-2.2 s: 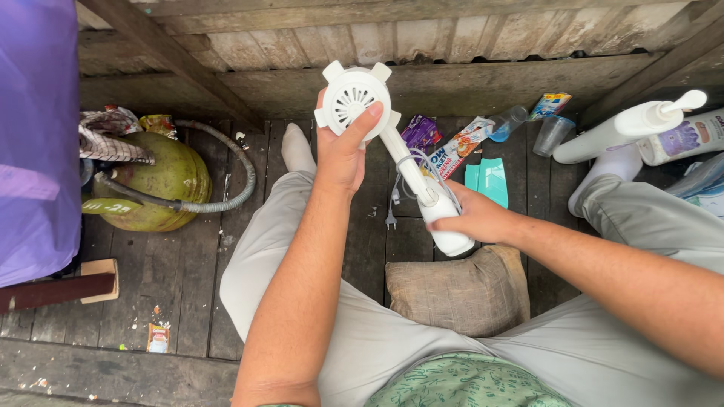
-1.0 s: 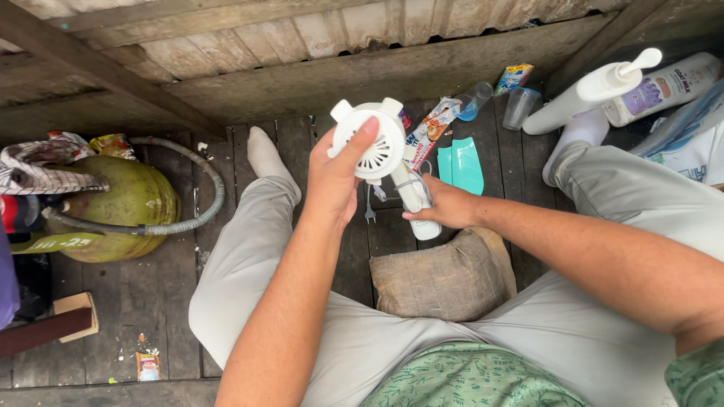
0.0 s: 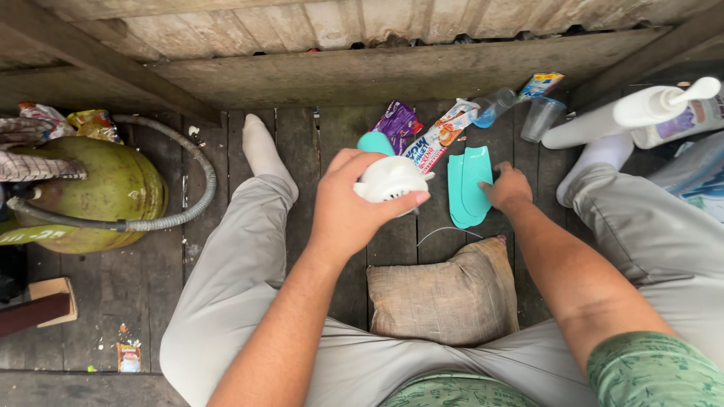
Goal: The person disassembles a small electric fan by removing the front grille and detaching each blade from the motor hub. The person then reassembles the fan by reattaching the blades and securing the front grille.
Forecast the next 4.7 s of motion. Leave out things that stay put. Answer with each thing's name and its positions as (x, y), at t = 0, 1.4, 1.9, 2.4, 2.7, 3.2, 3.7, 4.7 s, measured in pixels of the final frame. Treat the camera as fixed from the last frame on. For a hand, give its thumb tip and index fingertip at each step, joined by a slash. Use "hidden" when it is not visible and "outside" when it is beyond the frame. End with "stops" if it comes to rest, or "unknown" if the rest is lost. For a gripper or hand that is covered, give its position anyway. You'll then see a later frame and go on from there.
white electric fan body with motor hub: (393, 182) (372, 200) (386, 194) (394, 181) (385, 183) (386, 195) (406, 188) (386, 197)
teal fan blade: (476, 181) (483, 149) (489, 160) (510, 172) (518, 161) (449, 177) (454, 168) (485, 164)
left hand: (420, 200)/(390, 165) (402, 209)/(374, 170) (414, 193)/(385, 127) (414, 174)/(394, 133) (396, 165)/(385, 127) (414, 180)/(393, 131) (410, 226)/(428, 154) (388, 227)/(396, 157)
right hand: (480, 185)/(499, 167) (500, 148)/(505, 136) (524, 151)/(522, 133) (540, 153)/(534, 133) (528, 148)/(535, 118) (461, 163)/(443, 150) (463, 149)/(450, 141) (490, 159)/(501, 131)

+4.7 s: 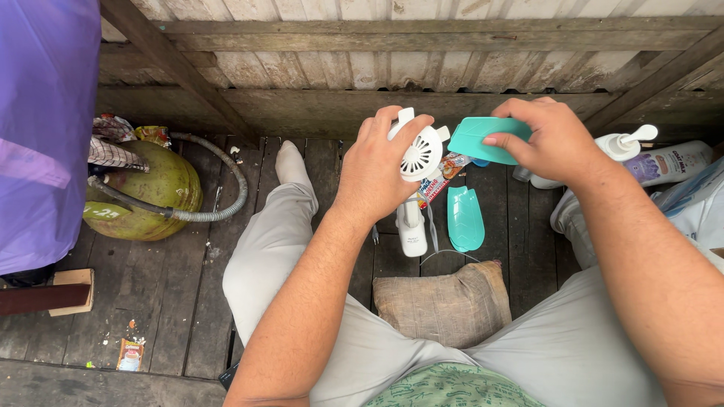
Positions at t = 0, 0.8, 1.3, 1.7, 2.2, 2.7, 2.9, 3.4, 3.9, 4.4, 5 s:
white electric fan body with motor hub: (417, 153) (412, 160) (414, 155) (414, 154) (417, 160) (416, 161) (417, 160) (420, 166) (426, 179) (426, 184) (417, 171)
teal fan blade: (486, 139) (483, 132) (481, 141) (482, 142) (476, 146) (476, 147) (475, 147) (475, 153) (475, 166) (469, 172) (498, 129)
left hand: (415, 180)/(429, 119) (407, 177)/(417, 130) (408, 179)/(420, 126) (411, 183)/(422, 124) (415, 186)/(426, 129) (413, 189)/(427, 132) (412, 188)/(426, 132) (415, 190)/(431, 137) (425, 194)/(441, 151) (427, 198)/(442, 158) (417, 192)/(430, 140)
right hand: (489, 142)/(497, 124) (474, 169)/(508, 158) (482, 145)/(491, 130) (479, 141)/(483, 126) (474, 148)/(475, 128) (474, 148)/(477, 128) (475, 148)/(477, 129) (471, 155)/(473, 143) (475, 167)/(472, 150) (470, 173)/(462, 158) (515, 112)/(526, 104)

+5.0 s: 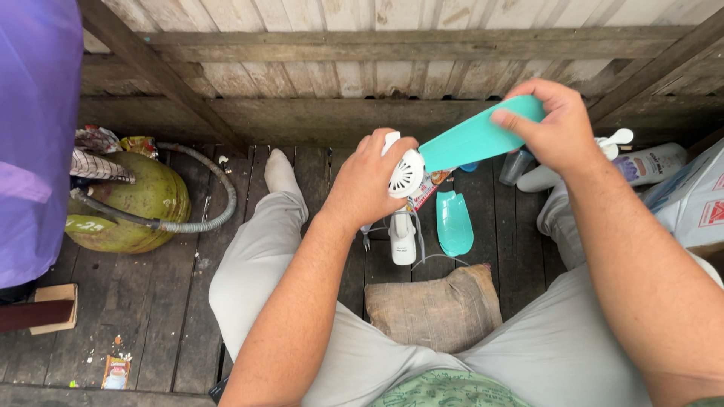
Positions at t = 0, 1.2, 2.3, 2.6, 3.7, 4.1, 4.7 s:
white electric fan body with motor hub: (404, 174) (392, 183) (391, 188) (392, 184) (402, 186) (403, 182) (405, 190)
teal fan blade: (481, 133) (467, 152) (462, 164) (468, 156) (476, 157) (480, 151) (483, 160)
left hand: (404, 195)/(415, 144) (390, 202)/(403, 156) (388, 205)/(404, 162) (387, 203)/(405, 159) (403, 204)/(416, 158) (400, 203)/(414, 156) (405, 210)/(417, 164)
right hand: (496, 116)/(506, 109) (644, 37)/(562, 49) (520, 88)/(471, 125) (657, 34)/(562, 62) (544, 81)/(484, 113) (670, 38)/(571, 62) (586, 69)/(511, 97)

